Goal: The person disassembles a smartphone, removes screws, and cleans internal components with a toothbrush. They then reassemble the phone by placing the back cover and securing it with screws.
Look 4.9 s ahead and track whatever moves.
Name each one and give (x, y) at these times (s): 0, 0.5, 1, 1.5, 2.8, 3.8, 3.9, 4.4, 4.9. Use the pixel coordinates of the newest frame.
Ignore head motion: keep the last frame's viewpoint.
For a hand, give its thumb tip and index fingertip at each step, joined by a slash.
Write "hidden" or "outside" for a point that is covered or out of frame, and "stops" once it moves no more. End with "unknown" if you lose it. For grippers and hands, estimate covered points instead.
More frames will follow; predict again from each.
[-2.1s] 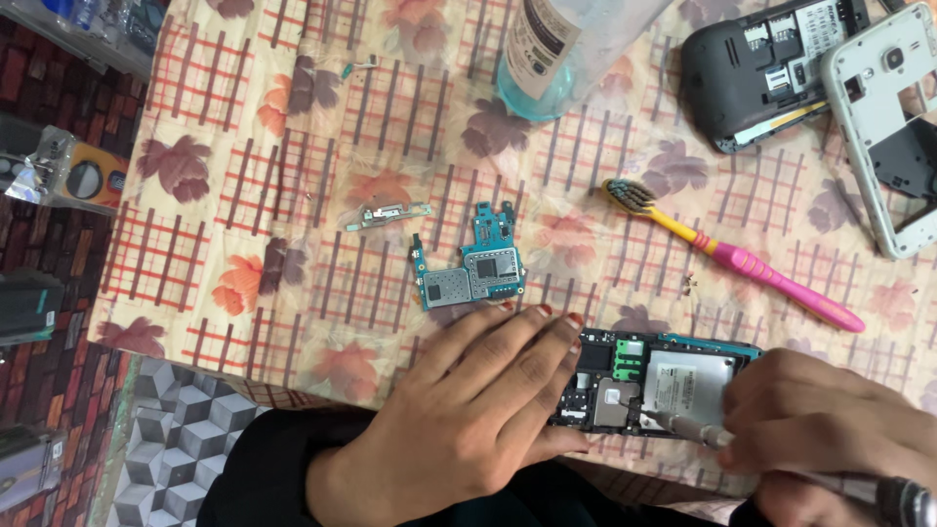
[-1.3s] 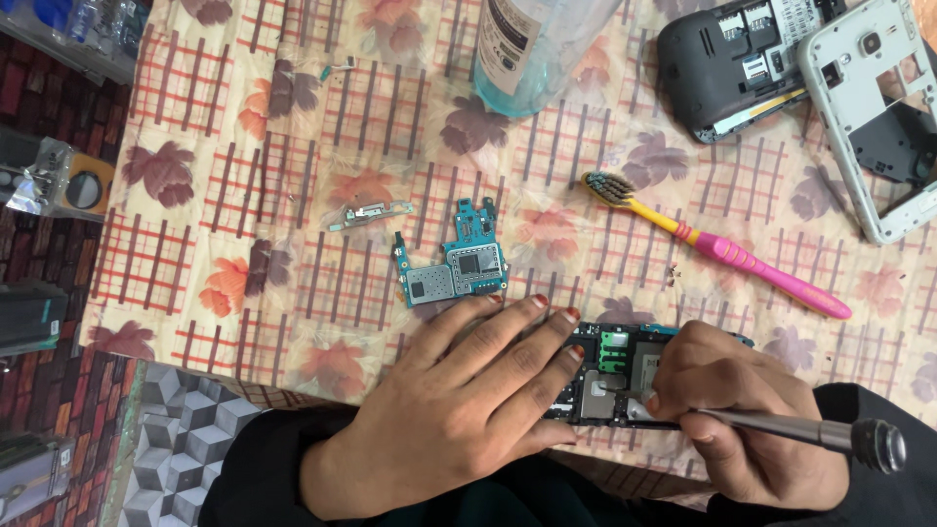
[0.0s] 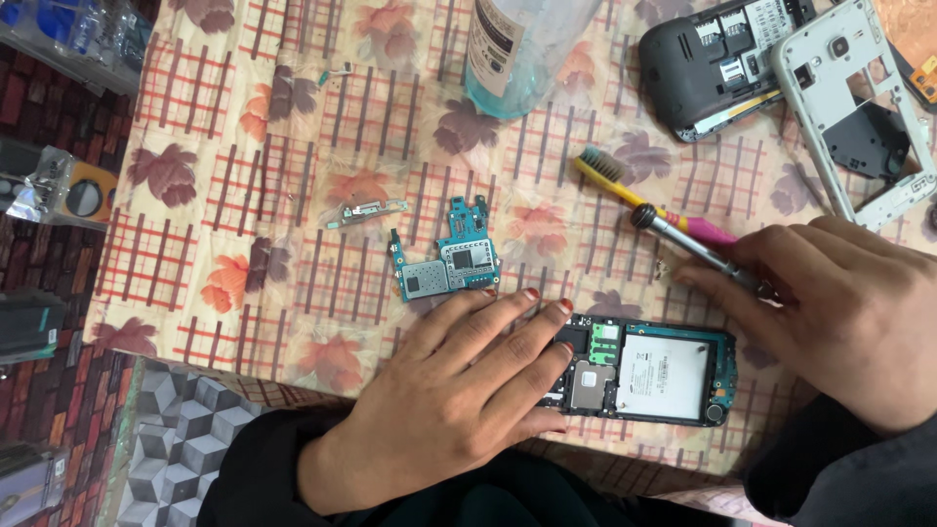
pink and yellow toothbrush: (691, 225) (716, 214) (703, 363) (696, 343) (735, 296) (706, 372) (706, 372) (752, 355) (777, 334)
left hand: (555, 421)/(558, 348) (557, 417)/(546, 359) (554, 424)/(539, 353) (550, 420)/(544, 353) (303, 471)/(265, 441) (564, 430)/(587, 326) (565, 429)/(590, 328) (561, 426)/(580, 331) (555, 431)/(573, 336)
right hand: (710, 286)/(750, 262) (736, 250)/(759, 218) (758, 370)/(720, 331) (738, 359)/(757, 353) (767, 307)/(740, 264) (767, 385)/(731, 362) (749, 369)/(720, 341) (801, 371)/(754, 336) (815, 347)/(782, 317)

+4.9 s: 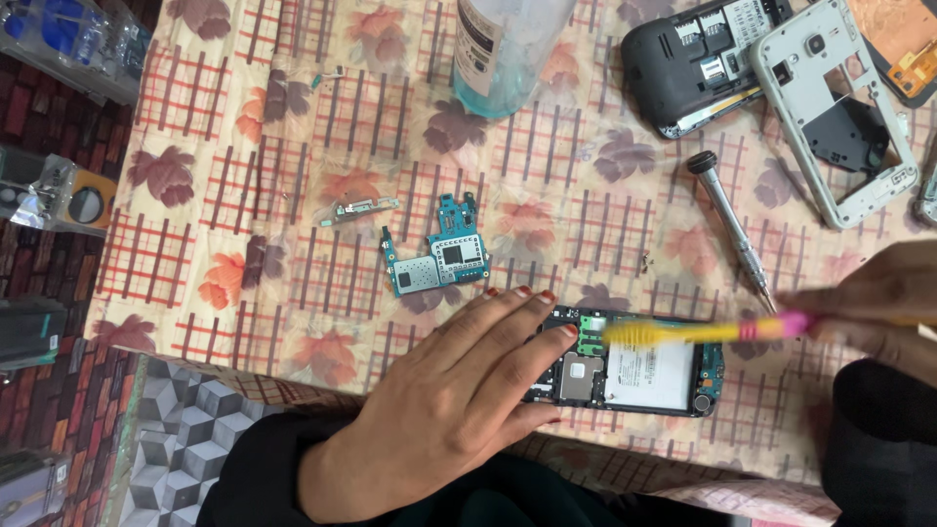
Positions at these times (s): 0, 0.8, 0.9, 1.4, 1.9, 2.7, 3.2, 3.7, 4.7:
silver precision screwdriver: (733, 231) (733, 231) (733, 231) (733, 231) (733, 231) (641, 273) (682, 211) (717, 282) (717, 282)
pink and yellow toothbrush: (769, 326) (857, 368) (853, 323) (886, 250) (696, 290) (694, 262) (717, 216) (673, 341) (659, 324)
opened black phone chassis with white label: (622, 360) (622, 360) (622, 360) (622, 360) (633, 359) (613, 354) (586, 350) (595, 360) (560, 357)
L-shaped teal circuit strip: (709, 351) (709, 351) (709, 351) (709, 351) (709, 351) (668, 353) (665, 390) (658, 378) (666, 376)
left hand: (546, 423)/(559, 327) (545, 403)/(549, 335) (545, 404)/(552, 337) (590, 374)/(603, 319) (609, 335)/(618, 305) (575, 324)/(594, 286) (574, 378)/(590, 357) (586, 360)/(603, 324) (661, 408)/(678, 385)
right hand: (813, 341)/(779, 312) (847, 336)/(821, 304) (846, 324)/(823, 293) (838, 271)/(834, 240) (713, 323)/(716, 290) (713, 298)/(715, 257) (737, 263)/(747, 220) (683, 381)/(656, 346) (680, 368)/(656, 338)

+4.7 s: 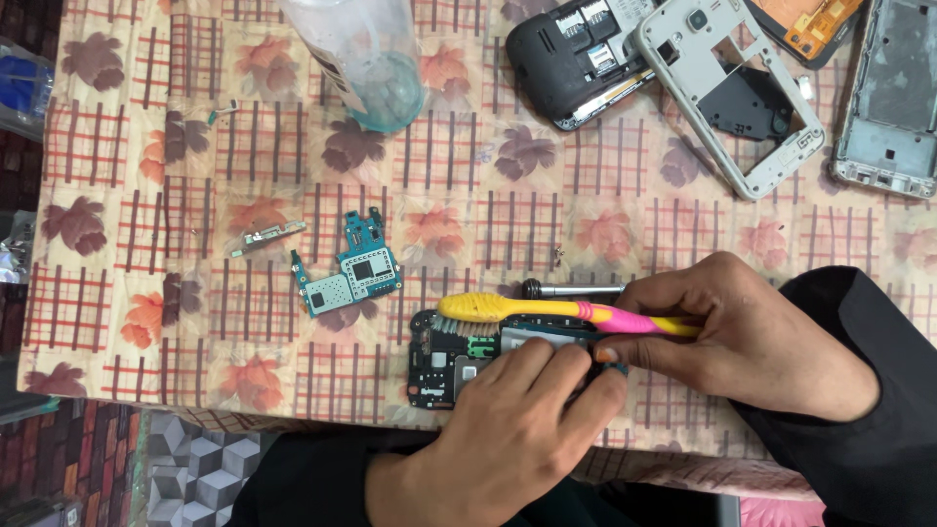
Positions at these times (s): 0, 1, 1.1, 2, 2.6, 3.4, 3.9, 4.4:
pink and yellow toothbrush: (600, 315) (702, 369) (666, 375) (727, 324) (734, 338) (710, 302) (692, 333) (729, 298)
opened black phone chassis with white label: (498, 359) (474, 329) stops
L-shaped teal circuit strip: (615, 366) (632, 355) (642, 362) (594, 397) (603, 401) stops
left hand: (595, 401)/(607, 377) (536, 362)/(540, 334) (558, 402)/(561, 367) (550, 456)/(547, 431) (547, 444)/(543, 420) (548, 440)/(543, 415) (540, 442)/(544, 412) (551, 479)/(541, 450)
right hand: (622, 358)/(599, 329) (666, 374)/(689, 358) (673, 393)/(685, 369) (766, 310)/(752, 306) (766, 324)/(753, 314) (728, 277)/(727, 259) (738, 302)/(731, 278) (754, 285)/(748, 256)

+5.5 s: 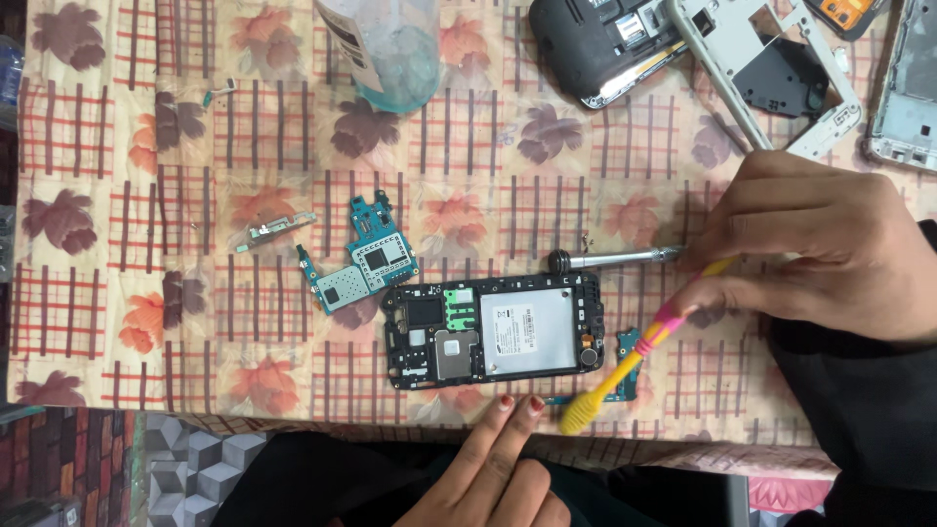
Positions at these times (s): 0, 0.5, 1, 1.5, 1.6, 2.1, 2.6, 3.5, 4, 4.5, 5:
pink and yellow toothbrush: (662, 325) (662, 319) (638, 329) (643, 330) (666, 330) (719, 317) (794, 255) (728, 299) (734, 287) (734, 287) (665, 311)
opened black phone chassis with white label: (495, 329) (495, 329) (495, 329) (495, 329) (495, 329) (493, 310) stops
L-shaped teal circuit strip: (625, 386) (626, 381) (630, 389) (630, 389) (630, 389) (661, 385) (642, 374) (607, 348) (609, 351) (610, 352) (612, 362)
left hand: (549, 478)/(514, 500) (541, 487)/(509, 499) (505, 481)/(485, 488) (518, 479)/(482, 491) (516, 480)/(483, 489) (566, 477)/(561, 395) (564, 441)/(544, 406) (531, 397)/(521, 382) (544, 406)/(532, 381) (547, 415)/(529, 390) (522, 403)/(511, 389)
right hand: (709, 301)/(710, 266) (692, 301)/(695, 257) (675, 317)/(686, 270) (687, 315)/(696, 278) (704, 319)/(705, 288) (758, 295)/(744, 258) (848, 235)/(813, 206) (767, 271)/(761, 235) (768, 264)/(759, 254) (765, 262)/(764, 241) (714, 291)/(712, 273)

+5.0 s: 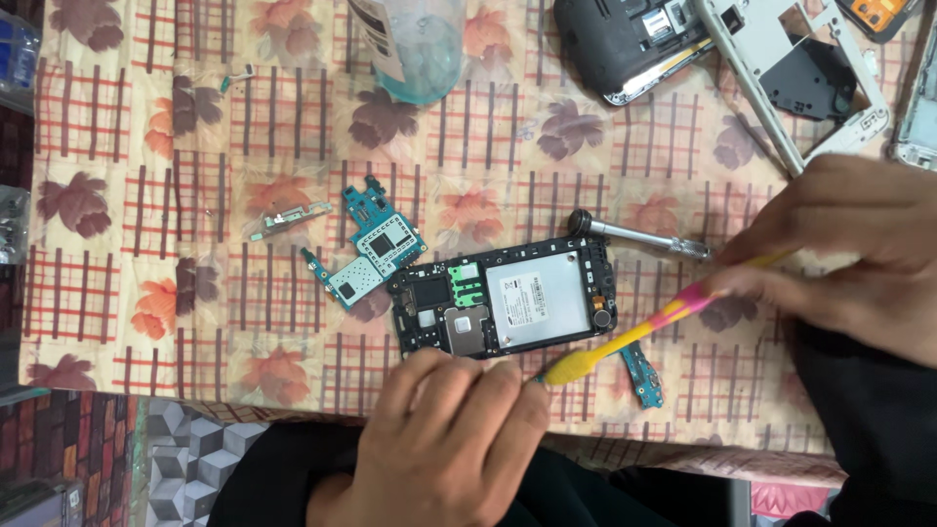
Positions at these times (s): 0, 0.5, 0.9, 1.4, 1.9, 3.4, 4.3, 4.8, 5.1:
pink and yellow toothbrush: (676, 309) (723, 295) (665, 328) (755, 275) (739, 300) (756, 293) (680, 322) (696, 331) (738, 333)
L-shaped teal circuit strip: (631, 359) (633, 363) (629, 369) (615, 358) (617, 362) (634, 398) (633, 385) stops
left hand: (534, 397)/(523, 384) (520, 387)/(510, 384) (497, 393)/(490, 374) (531, 403)/(520, 389) (533, 404)/(522, 390) (536, 417)/(525, 402) (548, 450)/(526, 406) stops
right hand: (727, 289)/(726, 272) (771, 287)/(761, 240) (726, 322)/(718, 277) (807, 272)/(793, 238) (798, 280)/(789, 268) (820, 281)/(781, 253) (750, 315)/(725, 290) (765, 325)/(726, 293) (794, 324)/(751, 287)

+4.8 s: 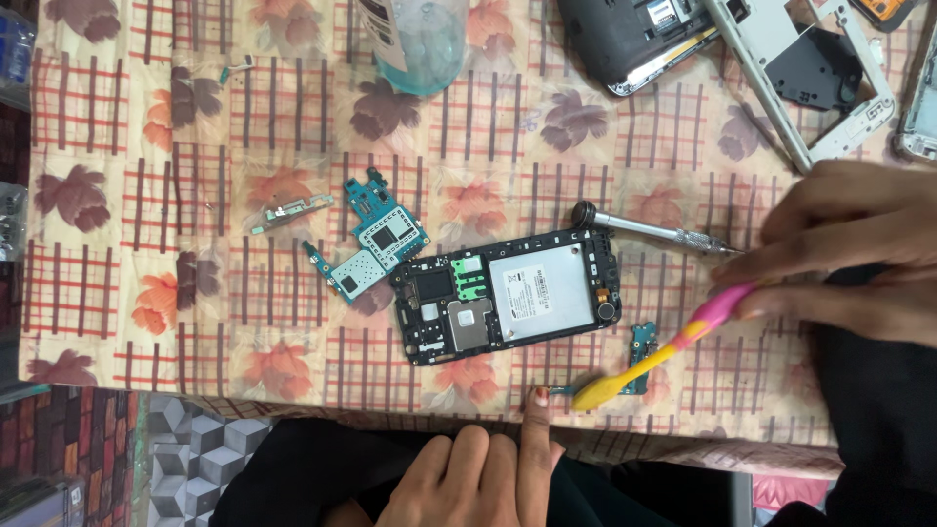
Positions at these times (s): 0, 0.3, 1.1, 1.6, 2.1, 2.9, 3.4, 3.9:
pink and yellow toothbrush: (698, 326) (741, 328) (771, 297) (840, 157) (749, 117) (730, 148) stops
opened black phone chassis with white label: (507, 296) (507, 296) (507, 296) (507, 296) (507, 296) (507, 296) (517, 310) (534, 321)
L-shaped teal circuit strip: (637, 381) (634, 377) (633, 368) (633, 369) (633, 415) (607, 313) (600, 300) (613, 277)
left hand: (543, 447)/(526, 398) (545, 452)/(528, 401) (535, 432)/(529, 394) (523, 423)/(524, 396) (527, 441)/(519, 432) (498, 330)/(470, 316) (496, 320)/(472, 289) (512, 328)/(496, 292)
right hand: (768, 320)/(728, 288) (797, 319)/(753, 282) (814, 263)/(774, 226) (812, 188)/(800, 163) (776, 140)/(801, 110) (698, 265)/(716, 203) (638, 332)/(633, 265) (663, 306)/(653, 260)

